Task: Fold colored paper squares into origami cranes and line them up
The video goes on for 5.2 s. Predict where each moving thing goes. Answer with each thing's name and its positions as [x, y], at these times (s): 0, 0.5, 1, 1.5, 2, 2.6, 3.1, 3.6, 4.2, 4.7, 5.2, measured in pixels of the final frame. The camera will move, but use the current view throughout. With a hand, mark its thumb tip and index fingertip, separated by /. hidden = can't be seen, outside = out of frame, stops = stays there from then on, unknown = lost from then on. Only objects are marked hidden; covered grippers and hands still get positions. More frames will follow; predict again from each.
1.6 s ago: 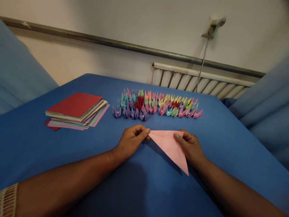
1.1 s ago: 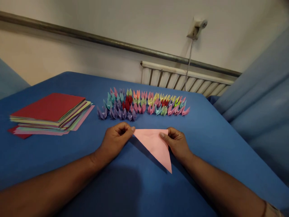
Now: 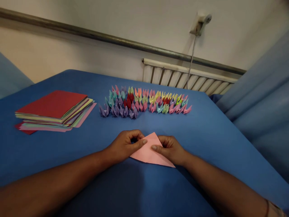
pink origami paper: [152, 152] [151, 156] [146, 152] [141, 155] [141, 156] [142, 158] [142, 157] [141, 158] [141, 158] [141, 157] [142, 151]
right hand: [153, 148]/[149, 148] [153, 147]/[153, 156] [153, 152]/[153, 156] [152, 153]/[155, 158] [152, 153]/[159, 156] [155, 153]/[158, 156] [154, 153]/[158, 156] [154, 151]/[160, 156] [154, 152]/[161, 156] [153, 152]/[161, 155] [153, 148]/[159, 153]

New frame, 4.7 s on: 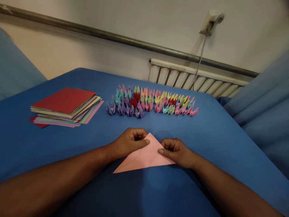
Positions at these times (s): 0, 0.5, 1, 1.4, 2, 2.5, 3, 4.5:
pink origami paper: [146, 156] [147, 150] [147, 152] [151, 161] [151, 162] [150, 163] [161, 143] [160, 142]
left hand: [152, 142]/[145, 145] [151, 138]/[144, 142] [150, 138]/[144, 143] [155, 147]/[151, 151] [156, 149]/[151, 151] [155, 148]/[152, 151] [151, 140]/[149, 140] [142, 136]/[144, 132]
right hand: [158, 152]/[165, 156] [158, 148]/[164, 153] [159, 149]/[162, 154] [156, 147]/[158, 150] [156, 149]/[158, 150] [157, 149]/[160, 152] [166, 133]/[168, 139] [163, 134]/[164, 137]

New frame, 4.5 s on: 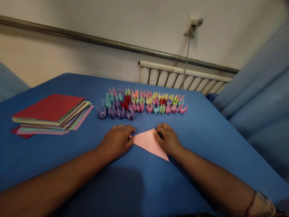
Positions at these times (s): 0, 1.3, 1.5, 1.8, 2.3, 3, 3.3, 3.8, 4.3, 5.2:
pink origami paper: [153, 142] [149, 140] [150, 140] [152, 142] [150, 148] [143, 144] [145, 142] [154, 144] [156, 135] [155, 133]
left hand: [135, 137]/[137, 134] [172, 194]/[172, 158] [181, 208]/[181, 166] [151, 177]/[149, 145] [150, 136]/[148, 133] [144, 134]/[142, 137] [145, 133]/[143, 136] [153, 152]/[156, 133] [150, 151]/[147, 130] [138, 124]/[138, 126]
right hand: [155, 134]/[156, 137] [155, 133]/[156, 134] [155, 134]/[156, 134] [156, 134]/[157, 135] [154, 136]/[155, 139] [140, 169]/[144, 140] [153, 140]/[157, 126] [156, 134]/[157, 137] [159, 129]/[161, 132] [161, 129]/[161, 130]

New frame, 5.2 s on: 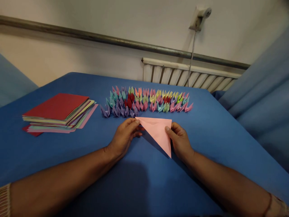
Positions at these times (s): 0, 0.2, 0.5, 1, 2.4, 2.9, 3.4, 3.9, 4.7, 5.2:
pink origami paper: [159, 131] [158, 133] [160, 130] [156, 135] [157, 133] [161, 139] [159, 139] [158, 137] [156, 138] [153, 138]
left hand: [142, 122]/[142, 125] [143, 124]/[141, 129] [145, 124]/[146, 128] [146, 128]/[141, 115] [149, 129]/[145, 129] [153, 159]/[160, 139] [150, 142]/[152, 134] [154, 159]/[161, 139] [146, 182]/[143, 147] [156, 182]/[159, 152]
right hand: [166, 128]/[165, 129] [165, 130]/[164, 130] [166, 128]/[165, 128] [162, 132]/[160, 131] [165, 131]/[165, 124] [168, 137]/[165, 133] [175, 122]/[168, 118] [163, 139]/[159, 125] [171, 135]/[166, 123] [161, 144]/[156, 129]

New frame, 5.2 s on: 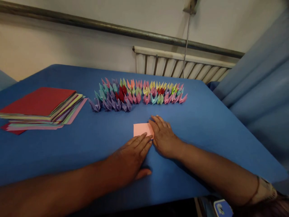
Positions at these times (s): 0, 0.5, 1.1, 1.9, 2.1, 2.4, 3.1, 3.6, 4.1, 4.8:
pink origami paper: [146, 131] [148, 131] [150, 130] [154, 135] [152, 131] [152, 132] [147, 124] stops
left hand: [150, 173]/[152, 144] [143, 165]/[142, 151] [148, 157]/[153, 139] [140, 139]/[148, 137] [137, 139]/[145, 132] [133, 139]/[149, 130] [140, 129]/[140, 114] [148, 164]/[144, 134] [147, 149]/[142, 127] [143, 132]/[141, 118]
right hand: [154, 136]/[150, 122] [162, 126]/[156, 121] [158, 127]/[158, 128] [159, 121]/[160, 112] [159, 126]/[158, 114] [159, 129]/[155, 116] [157, 126]/[158, 112] [144, 154]/[149, 129] [158, 129]/[160, 117] [154, 126]/[158, 113]

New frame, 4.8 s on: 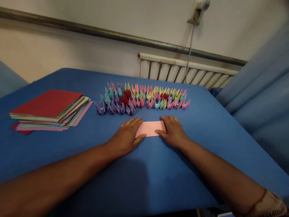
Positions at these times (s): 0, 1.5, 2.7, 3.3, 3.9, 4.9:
pink origami paper: [151, 128] [153, 121] [151, 131] [155, 132] [152, 130] [150, 135]
left hand: [146, 136]/[144, 122] [144, 125]/[143, 122] [147, 134]/[149, 131] [150, 137]/[146, 135] [147, 133]/[142, 132] [144, 127]/[144, 124]
right hand: [157, 130]/[161, 118] [162, 124]/[167, 123] [152, 137]/[151, 136] [151, 138]/[148, 137] [156, 152]/[145, 136] [153, 132]/[157, 136]

